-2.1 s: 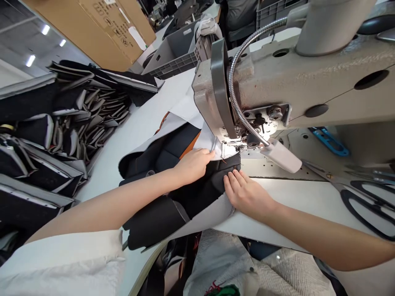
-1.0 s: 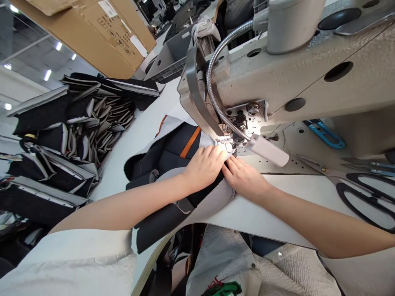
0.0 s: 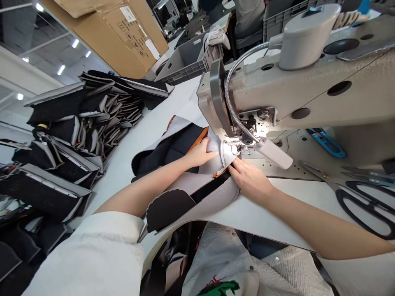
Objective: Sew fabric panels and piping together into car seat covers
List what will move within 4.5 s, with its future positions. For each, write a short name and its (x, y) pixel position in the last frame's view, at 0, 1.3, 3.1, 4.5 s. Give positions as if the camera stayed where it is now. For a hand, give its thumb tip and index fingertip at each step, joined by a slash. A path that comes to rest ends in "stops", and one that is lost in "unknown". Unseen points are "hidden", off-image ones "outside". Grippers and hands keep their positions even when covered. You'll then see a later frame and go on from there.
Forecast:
left hand: (216, 151)/(210, 140) (228, 158)/(228, 161) unknown
right hand: (236, 173)/(226, 164) (236, 169)/(230, 164) (243, 177)/(234, 163) (241, 183)/(242, 174)

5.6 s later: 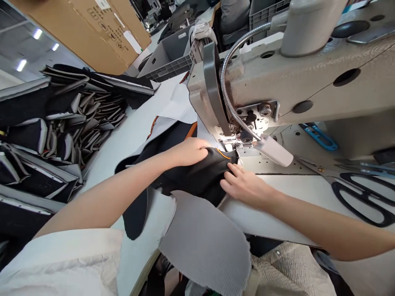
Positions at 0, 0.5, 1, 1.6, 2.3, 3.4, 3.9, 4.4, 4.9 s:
black, grey and orange seat cover: (179, 164) (172, 154) (175, 152) (177, 161) (177, 157) (177, 157) (178, 158) (179, 159) (179, 162)
right hand: (229, 179)/(228, 183) (231, 187)/(224, 190) (227, 187)/(216, 181) (222, 193)/(216, 187) (223, 191)/(218, 177) (227, 185)/(220, 179) (232, 183)/(224, 178) (222, 198)/(216, 193) (232, 195)/(226, 194)

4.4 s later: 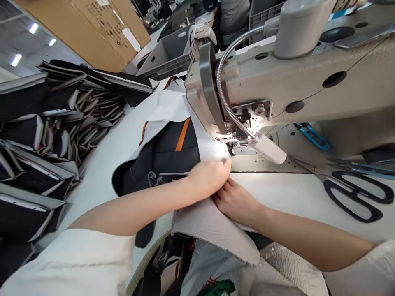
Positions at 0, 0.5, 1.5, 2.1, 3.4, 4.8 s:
black, grey and orange seat cover: (176, 158) (176, 161) (168, 164) (167, 165) (175, 160) (176, 154)
left hand: (216, 170)/(225, 162) (219, 175)/(228, 162) (186, 217)/(198, 207) outside (214, 182)/(228, 175) (221, 174)/(230, 174)
right hand: (218, 196)/(213, 191) (228, 193)/(222, 192) unknown

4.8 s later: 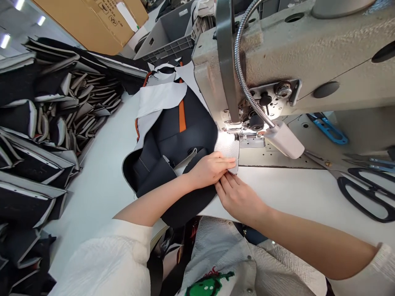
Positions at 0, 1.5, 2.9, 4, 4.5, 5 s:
black, grey and orange seat cover: (179, 144) (177, 124) (173, 129) (156, 184) (158, 187) (160, 190)
left hand: (227, 166)/(236, 167) (231, 136)/(234, 137) (204, 129)/(203, 121) (193, 167)/(206, 168) unknown
right hand: (222, 190)/(217, 179) (238, 163)/(236, 153) (228, 182)/(219, 181) (221, 170)/(210, 157) (223, 172)/(214, 170) (219, 178)/(209, 172)

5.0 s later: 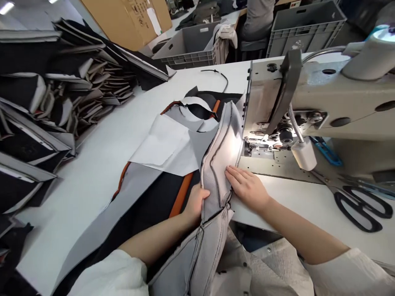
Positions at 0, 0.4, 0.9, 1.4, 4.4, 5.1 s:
black, grey and orange seat cover: (176, 185) (177, 183) (185, 174) (192, 168) (194, 183) (197, 167)
white striped piping strip: hidden hidden hidden hidden (279, 219) (259, 192)
right hand: (233, 181)/(223, 174) (236, 185)/(226, 178) (247, 170)/(239, 167) (259, 166)/(248, 162) unknown

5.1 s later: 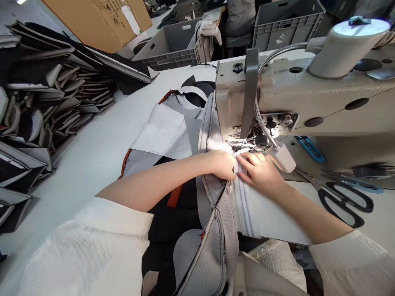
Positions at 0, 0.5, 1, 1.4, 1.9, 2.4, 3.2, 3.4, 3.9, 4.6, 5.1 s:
black, grey and orange seat cover: (179, 177) (180, 178) (179, 177) (178, 176) (177, 177) (180, 166) (176, 178) (176, 175) (175, 160) (171, 172) (178, 167)
white striped piping strip: (246, 197) (240, 198) (243, 182) (243, 192) (248, 199) (254, 200) (259, 209) (259, 207) (252, 199) (255, 202) (265, 210)
left hand: (233, 176)/(224, 174) (230, 168)/(219, 168) (230, 165)/(233, 158) (228, 168)/(232, 161) (230, 168)/(231, 163) (232, 160)/(229, 166) (236, 169)/(231, 171) (235, 168)/(231, 172) (232, 154)/(227, 161) (203, 170)/(218, 169) (204, 161)/(206, 160)
right hand: (241, 172)/(237, 159) (232, 187)/(236, 156) (238, 185)/(237, 160) (244, 168)/(236, 158) (243, 163)/(235, 155) (243, 162)/(239, 156) (244, 167)/(236, 162) (246, 166)/(236, 161) (241, 178)/(246, 184) (253, 180)/(251, 187) (233, 194)/(237, 195)

